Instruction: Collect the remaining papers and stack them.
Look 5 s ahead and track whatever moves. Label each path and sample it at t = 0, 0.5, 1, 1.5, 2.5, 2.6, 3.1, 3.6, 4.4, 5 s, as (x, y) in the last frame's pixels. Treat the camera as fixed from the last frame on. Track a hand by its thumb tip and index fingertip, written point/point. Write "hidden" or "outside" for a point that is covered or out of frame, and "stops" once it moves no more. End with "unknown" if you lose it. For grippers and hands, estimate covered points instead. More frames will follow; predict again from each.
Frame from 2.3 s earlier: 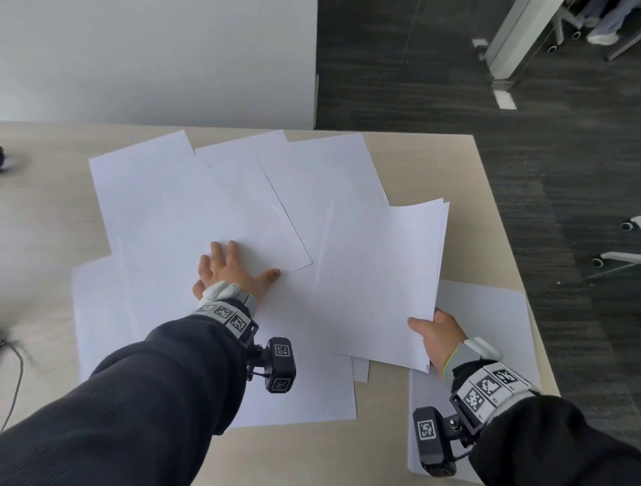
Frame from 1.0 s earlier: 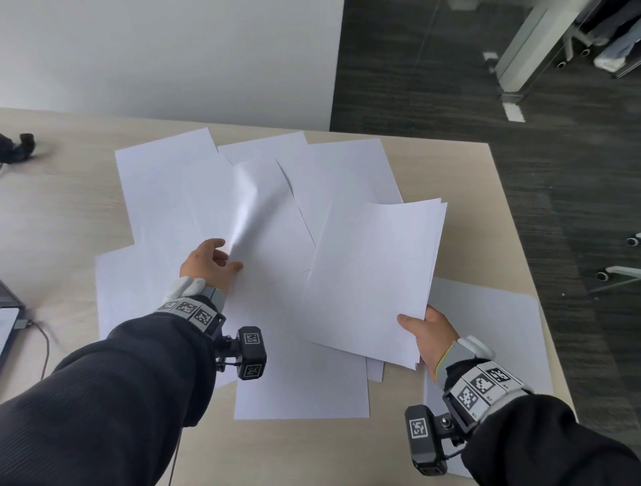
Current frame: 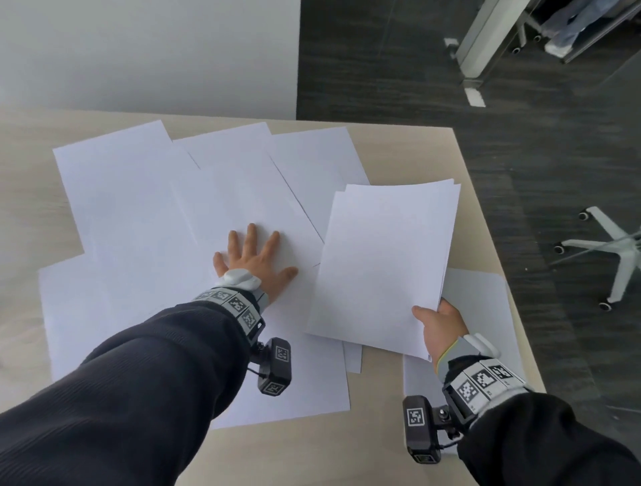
bunch of white paper sheets: (383, 266) (389, 269) (389, 270) (388, 291) (392, 307) (390, 307) (388, 313) (380, 325) (432, 297) (443, 288)
white paper sheet: (255, 225) (261, 222) (249, 220) (375, 289) hidden hidden hidden hidden hidden hidden
white paper sheet: (290, 346) (290, 346) (290, 346) (290, 346) (288, 391) (282, 399) (309, 367) (438, 380) hidden hidden
white paper sheet: hidden hidden hidden hidden hidden hidden hidden (293, 310) (321, 267) (329, 252)
left hand: (294, 267)/(276, 232) (302, 276)/(258, 232) (275, 260)/(251, 241) (381, 334)/(360, 300) (291, 421)/(242, 349) (285, 441)/(243, 357) (301, 368)/(264, 335) (399, 393)/(371, 336) (357, 306)/(308, 263) (345, 282)/(315, 267)
right hand: (414, 309)/(410, 297) (419, 315)/(413, 303) (419, 315)/(416, 298) (422, 300)/(411, 306) (431, 343)/(422, 329) (433, 342)/(424, 327) (427, 345)/(421, 332) (406, 347)/(400, 342) (465, 336)/(465, 324) (469, 331)/(472, 312)

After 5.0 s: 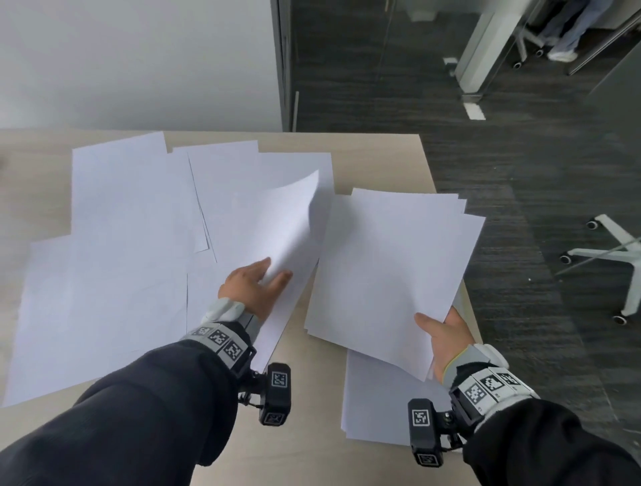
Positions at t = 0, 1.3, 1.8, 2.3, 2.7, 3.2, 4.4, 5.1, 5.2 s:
bunch of white paper sheets: (391, 279) (346, 244) (286, 255) (292, 259) (286, 258) (288, 262) (267, 265) (283, 259) (289, 258)
white paper sheet: (152, 210) (154, 212) (155, 214) (159, 213) (164, 218) (169, 217) (265, 266) hidden hidden
left hand: (288, 269)/(268, 258) (197, 252)/(169, 234) (174, 250)/(129, 231) (148, 250)/(132, 241) (163, 246)/(133, 229) (194, 253)/(160, 231) (246, 312)/(251, 291) (186, 268)/(146, 240) (181, 267)/(148, 242)
right hand: (414, 319)/(417, 301) (365, 295)/(361, 277) (311, 287)/(308, 270) (310, 289)/(307, 273) (305, 289)/(302, 273) (306, 293)/(303, 276) (304, 253)/(292, 277) (306, 286)/(302, 276) (313, 284)/(309, 275)

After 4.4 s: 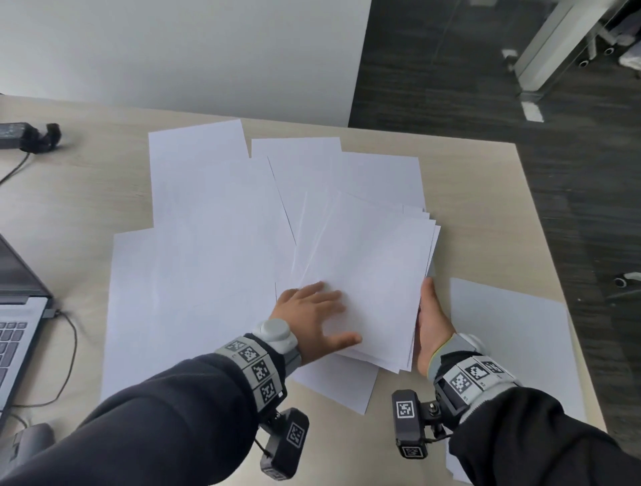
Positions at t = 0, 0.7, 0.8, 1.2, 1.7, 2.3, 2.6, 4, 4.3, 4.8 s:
bunch of white paper sheets: (365, 281) (376, 273) (382, 274) (391, 284) (396, 311) (469, 299) (594, 325) (517, 363) stops
white paper sheet: (238, 225) (235, 226) (238, 223) (248, 200) (410, 322) hidden hidden hidden hidden hidden
white paper sheet: hidden hidden hidden hidden (231, 276) (231, 276) (231, 276) (231, 276) (231, 276) (220, 264)
left hand: (359, 338)/(345, 306) (278, 275)/(232, 239) (272, 274)/(234, 242) (261, 245)/(248, 251) (408, 394)/(383, 337) (424, 315)/(406, 294) (535, 366)/(531, 331) (435, 347)/(420, 323) (352, 340)/(331, 308) (269, 343)/(224, 281)
right hand: (415, 275)/(388, 295) (403, 307)/(401, 296) (411, 306)/(410, 297) (423, 315)/(422, 301) (466, 315)/(445, 321) (526, 373)/(521, 351) (609, 399)/(618, 400) (592, 408)/(596, 388) (509, 366)/(508, 360) (369, 327)/(367, 324)

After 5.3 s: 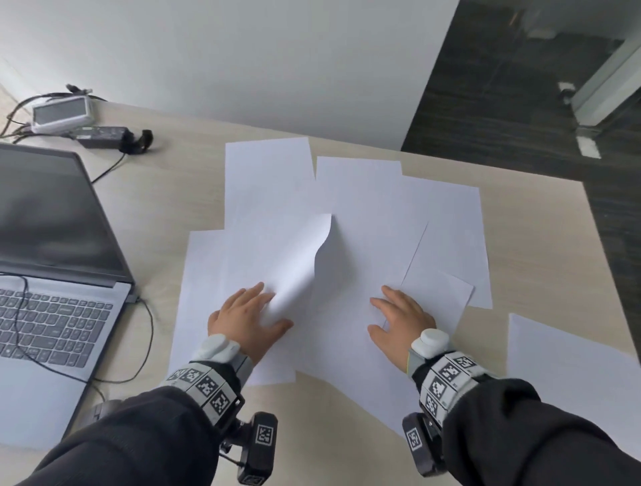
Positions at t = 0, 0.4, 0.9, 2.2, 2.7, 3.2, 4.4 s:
white paper sheet: (275, 276) (342, 251) (344, 244) hidden hidden hidden hidden
bunch of white paper sheets: (386, 336) (386, 336) (392, 334) (382, 321) (399, 327) (403, 347) (531, 349)
left hand: (290, 317)/(273, 286) (354, 291)/(340, 259) (381, 324)/(363, 258) (359, 330)/(348, 283) (365, 363)/(372, 323) (366, 375)/(376, 336) (454, 337)/(472, 333)
right hand: (371, 321)/(370, 295) (391, 310)/(387, 294) (402, 333)/(422, 302) (458, 343)/(466, 336) (447, 340)/(445, 349) (450, 336)/(459, 342) (602, 408)/(609, 427)

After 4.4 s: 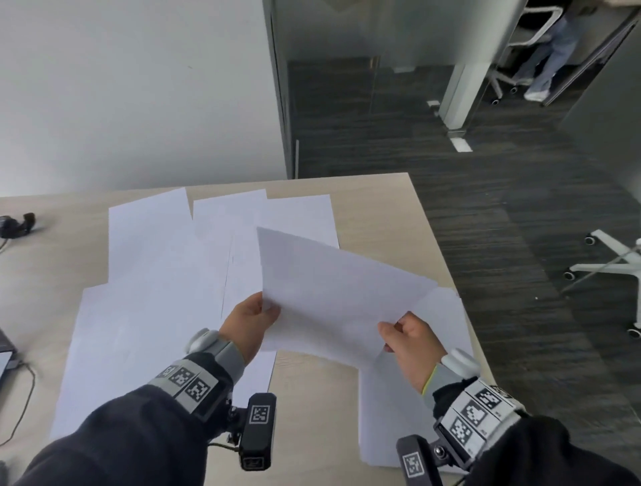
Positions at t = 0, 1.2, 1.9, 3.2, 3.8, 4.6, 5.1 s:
bunch of white paper sheets: (335, 299) (411, 340) stops
bunch of white paper sheets: (160, 326) (160, 326) (96, 322) (57, 343) (55, 337) (29, 314) (169, 240)
left hand: (277, 306)/(287, 299) (241, 349)/(242, 348) (169, 360)/(161, 322) (141, 324)/(138, 330) (148, 331)/(148, 333) (117, 338)/(127, 328) (175, 260)/(176, 257)
right hand: (382, 324)/(384, 335) (392, 337)/(384, 331) (260, 336)/(260, 328) (217, 358)/(218, 355) (213, 355)/(211, 354) (209, 319)/(220, 307) (275, 278)/(272, 275)

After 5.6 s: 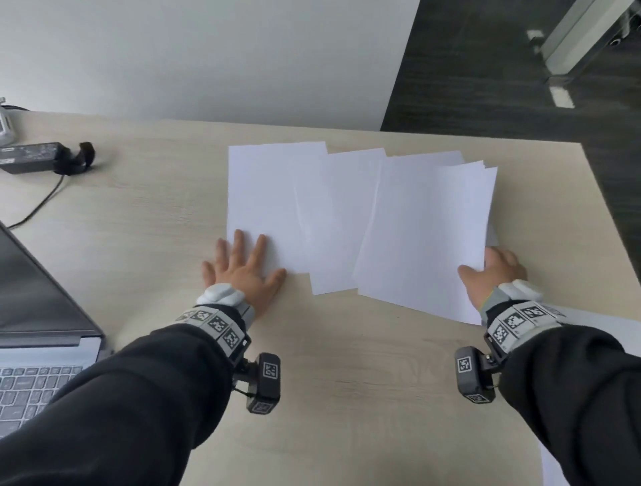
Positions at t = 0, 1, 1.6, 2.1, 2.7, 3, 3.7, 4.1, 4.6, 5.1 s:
bunch of white paper sheets: (426, 240) (355, 289) (361, 315) (364, 349) (376, 368) (380, 373) (409, 409) (432, 413) (614, 307) (575, 397)
white paper sheet: (275, 207) (335, 201) hidden hidden hidden hidden hidden hidden hidden hidden
white paper sheet: (441, 158) (402, 208) hidden hidden hidden hidden hidden hidden hidden hidden
left hand: (283, 269)/(263, 234) (299, 256)/(276, 249) (311, 268)/(298, 282) (316, 302)/(288, 297) (346, 312)/(310, 310) (324, 330)/(315, 303) (376, 364)/(365, 355) (376, 373)/(379, 368) (587, 411)/(517, 356) (504, 390)/(483, 356)
right hand: (468, 268)/(478, 261) (394, 298)/(403, 269) (395, 344)/(398, 304) (404, 384)/(400, 339) (415, 415)/(407, 371) (426, 423)/(419, 383) (468, 408)/(463, 376) (503, 411)/(495, 374) outside/(623, 352) outside

